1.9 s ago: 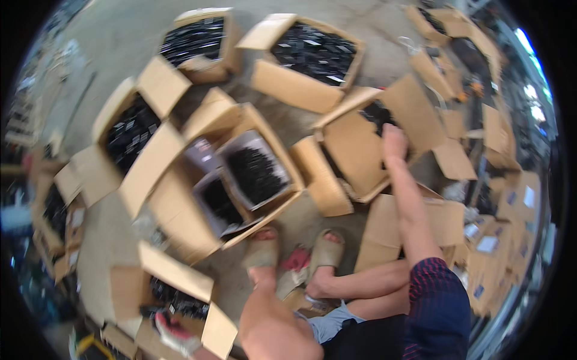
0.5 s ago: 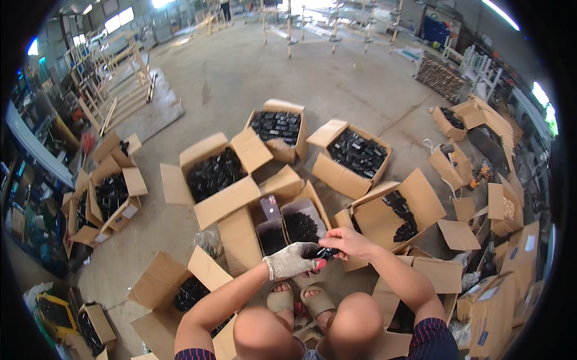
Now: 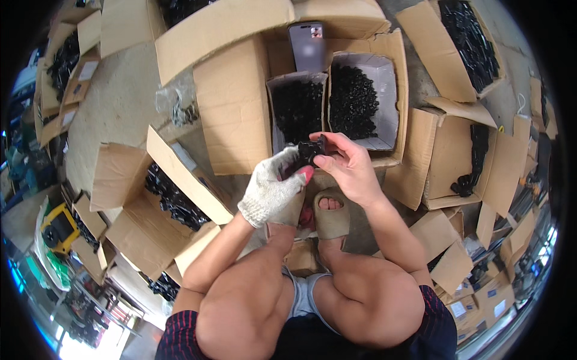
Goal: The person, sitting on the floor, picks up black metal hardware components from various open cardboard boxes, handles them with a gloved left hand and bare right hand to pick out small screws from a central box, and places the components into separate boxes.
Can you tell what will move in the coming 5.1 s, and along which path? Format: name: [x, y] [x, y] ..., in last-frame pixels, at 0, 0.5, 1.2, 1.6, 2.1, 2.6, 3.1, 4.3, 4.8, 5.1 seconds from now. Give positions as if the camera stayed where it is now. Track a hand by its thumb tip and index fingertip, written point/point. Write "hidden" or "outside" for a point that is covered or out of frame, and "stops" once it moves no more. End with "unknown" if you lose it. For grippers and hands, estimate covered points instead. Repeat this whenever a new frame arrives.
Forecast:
black metal pipe clamp: [309, 151] [309, 151] [313, 164] [309, 165] [265, 154] [265, 153] [290, 155] [311, 154] [309, 150] [297, 150]
small black screw: hidden hidden hidden hidden hidden hidden [316, 142] [316, 162] [312, 159] hidden
left hand: [309, 171]/[309, 155] [310, 179]/[299, 137] [311, 192]/[302, 144] [308, 193]/[302, 149] [268, 163]/[248, 131] [268, 161]/[249, 133] [298, 167]/[274, 129] [315, 178]/[303, 132] [306, 162]/[306, 148] [297, 159]/[295, 149]
right hand: [315, 159]/[311, 139] [313, 168]/[316, 133] [319, 175]/[318, 146] [311, 174]/[314, 147] [315, 106]/[315, 97] [301, 110]/[300, 107] [315, 148]/[319, 137] [319, 160]/[318, 150] [320, 155]/[319, 147] [360, 101]/[360, 97]

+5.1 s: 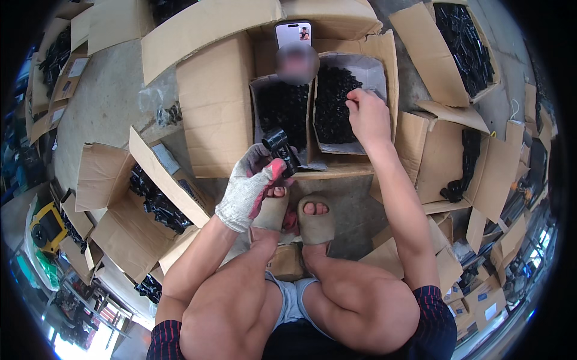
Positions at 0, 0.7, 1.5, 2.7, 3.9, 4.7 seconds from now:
black metal pipe clamp: [280, 152] [287, 152] [285, 153] [275, 153] [285, 155] [245, 164]
small black nut: hidden [321, 136] [292, 158] hidden hidden hidden
left hand: [279, 161]/[279, 150] [282, 166]/[279, 155] [286, 168]/[275, 151] [277, 167]/[268, 150] [281, 172]/[273, 153] [236, 175]/[227, 152]
right hand: [349, 101]/[350, 97] [327, 138]/[324, 133] [300, 163]/[299, 154] [292, 167]/[299, 165] [292, 168]/[311, 167] [412, 117]/[403, 123]

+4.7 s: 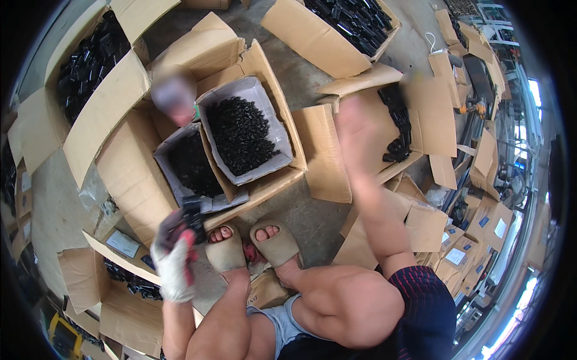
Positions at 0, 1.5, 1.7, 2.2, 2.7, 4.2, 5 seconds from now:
black metal pipe clamp: hidden [262, 202] [263, 205] [245, 201] [244, 209] [215, 211] [211, 207]
left hand: [187, 230]/[176, 211] [259, 222]/[258, 188] [260, 225]/[256, 196] [253, 224]/[237, 186] [256, 232]/[237, 190] [219, 225]/[200, 189] [221, 223]/[191, 188]
right hand: [335, 111]/[330, 121] [270, 209]/[261, 189] [270, 208]/[261, 184] [248, 212]/[243, 179] [249, 221]/[239, 186] [212, 168]/[207, 164] [224, 198]/[226, 192]

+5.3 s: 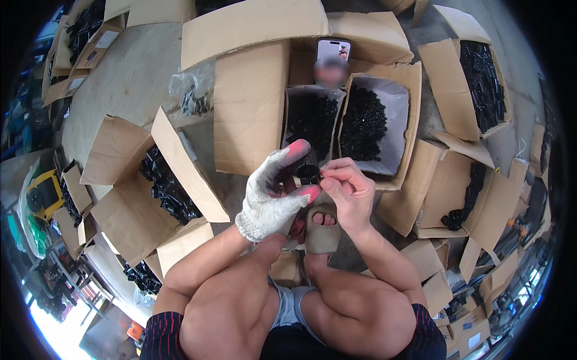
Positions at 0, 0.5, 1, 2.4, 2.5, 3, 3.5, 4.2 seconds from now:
black metal pipe clamp: [307, 173] [316, 164] [306, 161] [312, 156] [311, 156] [307, 154] [309, 154] [312, 153]
left hand: [312, 194]/[298, 150] [311, 177]/[307, 154] [307, 166]/[313, 159] [306, 173]/[300, 165] [305, 171]/[299, 162] [308, 170]/[298, 158] [305, 170]/[298, 159] [313, 170]/[300, 158]
right hand: [317, 183]/[323, 176] [326, 170]/[317, 162] [376, 133]/[380, 127] [326, 176]/[328, 168] [329, 176]/[330, 167] [324, 173]/[325, 164] [325, 172]/[327, 161] [328, 168]/[329, 160]

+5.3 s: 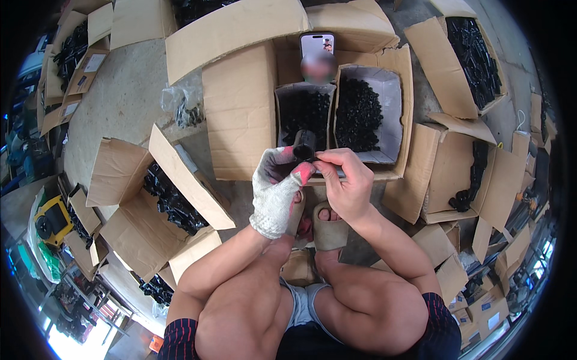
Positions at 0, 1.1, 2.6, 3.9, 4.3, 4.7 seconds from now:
black metal pipe clamp: [305, 149] [311, 152] [290, 151] [467, 153] hidden hidden
black metal pipe clamp: hidden hidden hidden [173, 192] [368, 196] [323, 171]
small black nut: [314, 159] [322, 168] hidden hidden hidden hidden
left hand: [307, 166]/[294, 157] [314, 173]/[299, 155] [293, 170]/[283, 157] [183, 183]/[170, 168] [352, 203]/[376, 167] [327, 193]/[326, 180]
right hand: [317, 162]/[322, 157] [321, 157]/[326, 159] [307, 166]/[318, 164] [466, 163]/[473, 161] [378, 192]/[373, 181] [329, 179]/[327, 154]

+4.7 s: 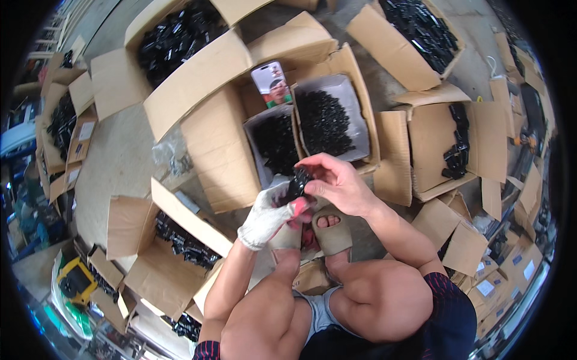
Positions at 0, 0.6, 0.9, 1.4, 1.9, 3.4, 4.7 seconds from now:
black metal pipe clamp: [298, 184] [302, 176] [301, 177] [301, 182] [249, 178] [274, 175] [283, 170]
left hand: [305, 202]/[306, 190] [302, 199]/[296, 171] [306, 197]/[293, 175] [311, 207]/[289, 168] [253, 182]/[231, 161] [288, 188]/[263, 158] [285, 183]/[280, 173]
right hand: [303, 189]/[297, 167] [301, 180]/[306, 160] [303, 181]/[304, 159] [302, 192]/[301, 168] [274, 133]/[273, 130] [287, 184]/[285, 171] [319, 129]/[315, 124]

